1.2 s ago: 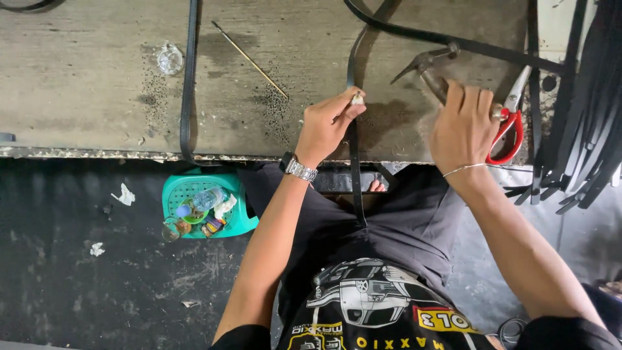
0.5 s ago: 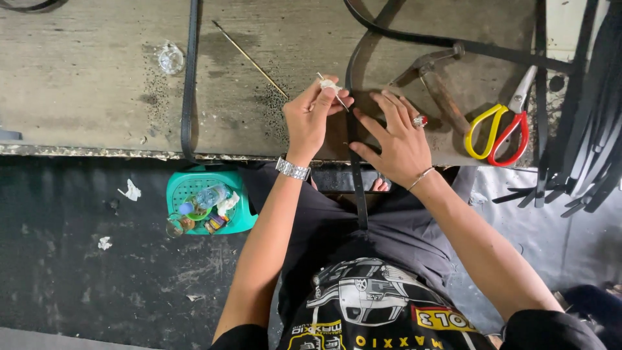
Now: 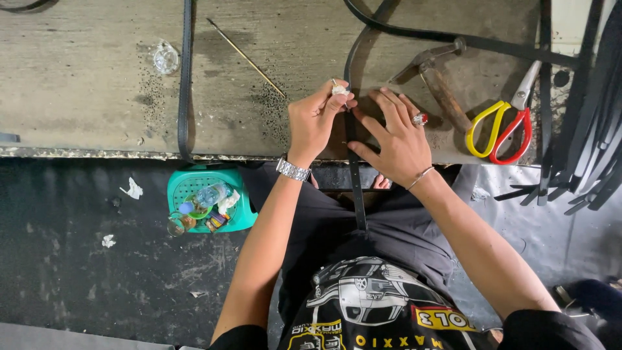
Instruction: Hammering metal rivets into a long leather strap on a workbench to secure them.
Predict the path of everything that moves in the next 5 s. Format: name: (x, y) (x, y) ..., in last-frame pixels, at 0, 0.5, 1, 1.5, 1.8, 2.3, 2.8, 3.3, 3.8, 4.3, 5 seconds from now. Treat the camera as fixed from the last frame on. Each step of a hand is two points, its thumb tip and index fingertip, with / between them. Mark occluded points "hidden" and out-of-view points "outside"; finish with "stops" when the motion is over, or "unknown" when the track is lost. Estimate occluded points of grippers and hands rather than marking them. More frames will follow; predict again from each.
hammer with wooden handle: (439, 89) (439, 89) (434, 83) (432, 98) (441, 77) (445, 89) stops
metal punch with white wrapping: (340, 91) (348, 94) (354, 101) (354, 101) (354, 100) (352, 100) (299, 95) (290, 87) (295, 90) stops
long black leather strap with holes: (348, 72) (348, 72) (348, 72) (348, 72) (348, 72) (348, 72) (348, 72) (348, 72) (346, 75) (378, 63) (387, 54)
left hand: (343, 92)/(345, 83) (353, 98)/(353, 85) (357, 107)/(356, 91) (359, 109)/(359, 93) (356, 109)/(357, 93) (357, 106)/(356, 90) (296, 92)/(308, 92) (302, 88)/(300, 69) (328, 181)/(327, 174) (357, 176)/(362, 174) (364, 181)/(372, 172)
right hand: (349, 143)/(358, 114) (390, 117)/(392, 102) (431, 114)/(452, 113) (422, 128)/(441, 117) (436, 106)/(454, 95) (360, 129)/(374, 112) (345, 132)/(358, 103) (362, 120)/(355, 104) (366, 124)/(363, 120) (373, 116)/(363, 117) (379, 121)/(365, 121)

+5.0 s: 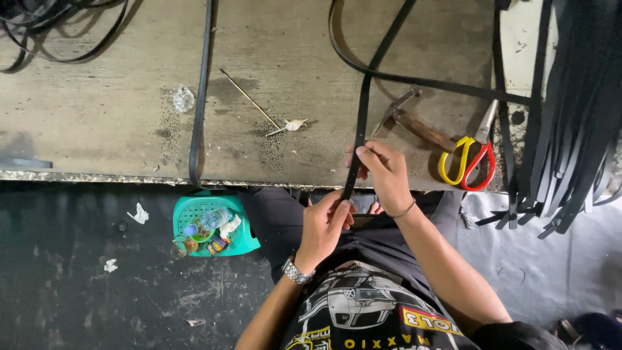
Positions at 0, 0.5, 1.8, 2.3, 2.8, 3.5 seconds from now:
long black leather strap with holes: (364, 97) (370, 88) (387, 77) (393, 73) (398, 65) (387, 55)
left hand: (348, 201)/(355, 194) (355, 183)/(364, 180) (350, 184)/(356, 168) (347, 188)/(354, 172) (347, 188)/(354, 172) (347, 178)/(355, 164)
right hand: (358, 151)/(348, 150) (364, 151)/(352, 150) (367, 146)/(361, 146) (364, 150)/(359, 141) (363, 147)/(359, 132) (353, 160)/(350, 136)

